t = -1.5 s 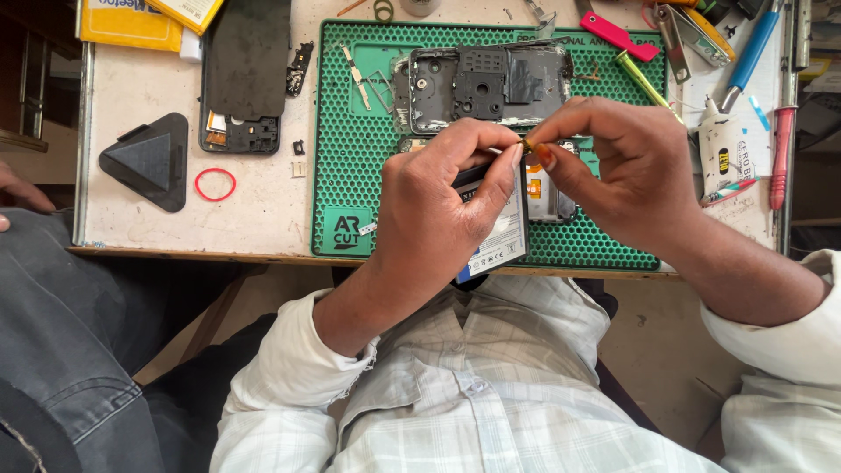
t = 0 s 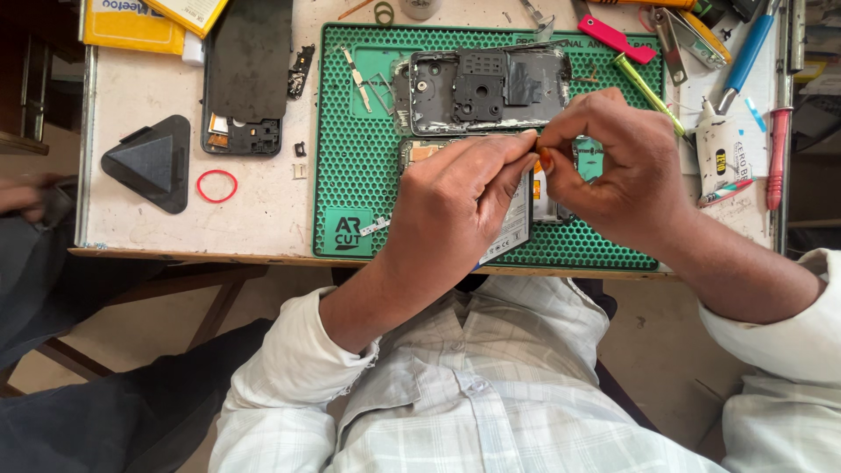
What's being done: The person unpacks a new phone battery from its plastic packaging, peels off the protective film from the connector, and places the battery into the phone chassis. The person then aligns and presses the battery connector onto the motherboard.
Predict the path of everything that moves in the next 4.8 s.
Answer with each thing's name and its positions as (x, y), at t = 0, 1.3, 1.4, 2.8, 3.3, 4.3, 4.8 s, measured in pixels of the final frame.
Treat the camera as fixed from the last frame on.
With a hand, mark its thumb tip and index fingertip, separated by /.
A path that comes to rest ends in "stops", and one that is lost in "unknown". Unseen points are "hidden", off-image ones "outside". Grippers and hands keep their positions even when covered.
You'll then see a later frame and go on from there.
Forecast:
left hand: (530, 160)/(528, 136) (512, 155)/(516, 140) (512, 155)/(512, 143) (530, 169)/(524, 153) (538, 166)/(530, 139) (523, 157)/(514, 147) (527, 161)/(517, 145)
right hand: (550, 156)/(553, 144) (539, 158)/(551, 149) (532, 156)/(544, 147) (550, 146)/(554, 135) (546, 153)/(558, 138) (539, 143)/(544, 136) (546, 135)/(552, 123)

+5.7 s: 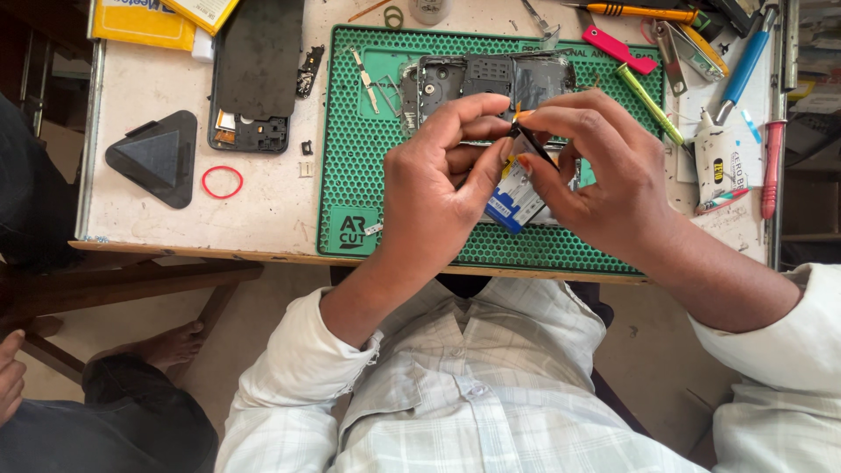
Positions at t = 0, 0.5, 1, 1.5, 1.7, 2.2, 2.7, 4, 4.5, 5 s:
blue and white phone battery: (516, 187) (504, 195) (498, 191) (506, 190) (514, 191) (519, 189) (527, 176) hidden hidden (517, 191)
small yellow protective film: (516, 116) (532, 128) (546, 138) (538, 142) (543, 144) (551, 141) (565, 148) (591, 189) (576, 181) (569, 164)
left hand: (505, 146)/(501, 104) (530, 156)/(508, 122) (516, 169)/(491, 111) (533, 167)/(514, 121) (544, 166)/(527, 132) (550, 158)/(537, 131) (541, 159)/(545, 140) (566, 203)/(574, 175) (566, 184)/(560, 163) (559, 173)/(549, 155)
right hand: (523, 158)/(527, 118) (544, 155)/(550, 98) (540, 154)/(544, 142) (552, 149)/(548, 136) (553, 155)/(547, 137) (566, 152)/(569, 133) (572, 157)/(577, 139) (598, 197)/(595, 187) (599, 164)/(622, 148) (567, 185)/(583, 189)

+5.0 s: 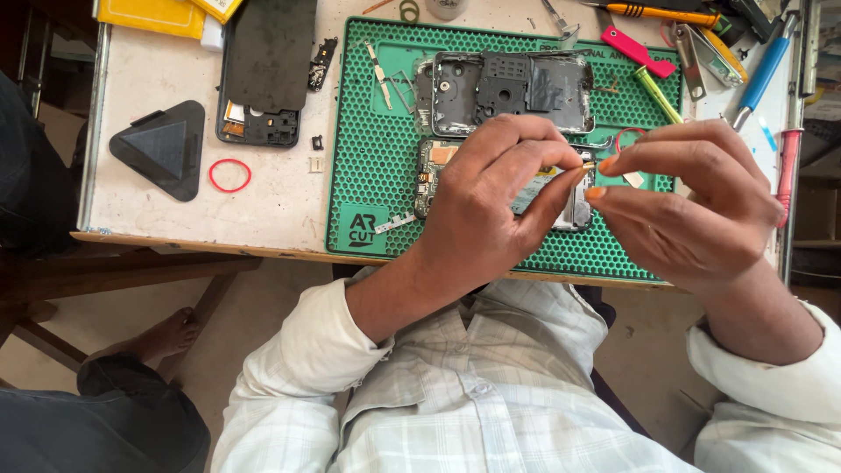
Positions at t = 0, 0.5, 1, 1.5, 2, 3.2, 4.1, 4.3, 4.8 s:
blue and white phone battery: (532, 192) (536, 193) (535, 191) (537, 189) (539, 190) (556, 194) (550, 201) stops
left hand: (576, 175)/(568, 157) (581, 179)/(576, 158) (584, 168)/(565, 166) (582, 156)/(570, 151) (582, 146)/(569, 139) (580, 131)/(564, 130) (574, 121)/(552, 123) (573, 120)/(553, 122) (575, 128)/(554, 129)
right hand: (583, 187)/(601, 192) (582, 164)/(601, 153) (580, 163)/(598, 163) (576, 165)/(597, 169) (574, 166)/(594, 166) (575, 165)/(585, 166) (565, 171)/(585, 169) (567, 182)/(585, 167) (572, 183)/(588, 171)

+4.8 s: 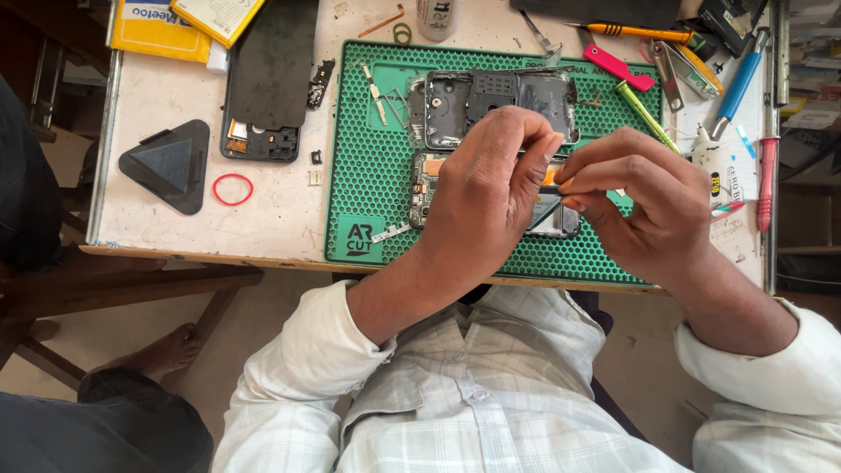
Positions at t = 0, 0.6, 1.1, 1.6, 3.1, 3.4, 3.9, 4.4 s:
blue and white phone battery: (540, 208) (540, 208) (535, 206) (537, 206) (512, 166) (515, 168) (518, 172) (502, 161)
small yellow protective film: hidden hidden hidden (565, 146) (513, 171) (515, 186) (515, 179) (499, 168)
left hand: (557, 138)/(538, 140) (558, 144)/(542, 138) (551, 141)/(538, 142) (558, 149)/(541, 149) (492, 154)/(503, 98) (506, 168)/(505, 100) (493, 169)/(507, 108) (475, 156)/(484, 96)
right hand: (558, 191)/(573, 179) (565, 195)/(580, 165) (568, 170)/(579, 142) (559, 167)/(572, 145) (533, 196)/(516, 167) (536, 198)/(524, 181) (532, 191)/(513, 167) (517, 198)/(509, 168)

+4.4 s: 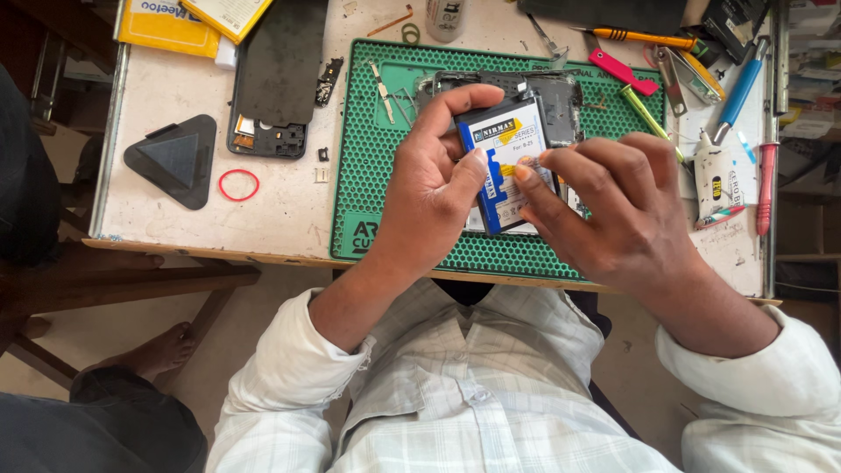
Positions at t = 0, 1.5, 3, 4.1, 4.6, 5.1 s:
blue and white phone battery: (510, 163) (527, 162) (516, 198) (511, 205) stops
small yellow protective film: (507, 169) hidden (520, 199) hidden hidden hidden
left hand: (483, 157)/(494, 98) (527, 202)/(546, 135) (443, 203)/(435, 161) (469, 228)/(463, 179) stops
right hand: (523, 199)/(517, 169) (525, 219)/(544, 130) (524, 214)/(523, 182) (478, 171)/(477, 158) (490, 185)/(475, 162) (503, 200)/(476, 167)

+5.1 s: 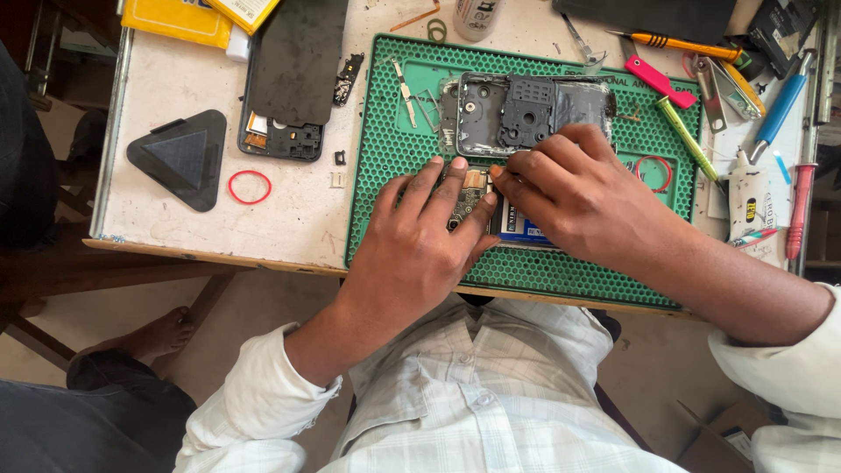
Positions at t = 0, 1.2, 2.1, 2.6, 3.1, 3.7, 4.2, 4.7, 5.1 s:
left hand: (494, 243)/(486, 193) (492, 240)/(487, 191) (488, 241)/(473, 181) (487, 242)/(469, 187) (488, 241)/(472, 183) (489, 242)/(472, 188) (489, 241)/(472, 189) (490, 241)/(472, 187) (479, 247)/(473, 177)
right hand: (528, 212)/(503, 176) (534, 210)/(497, 178) (540, 214)/(496, 176) (538, 214)/(500, 173) (502, 189)/(508, 174) (529, 208)/(499, 175) (535, 212)/(500, 180) (532, 217)/(502, 185) (550, 220)/(498, 173)

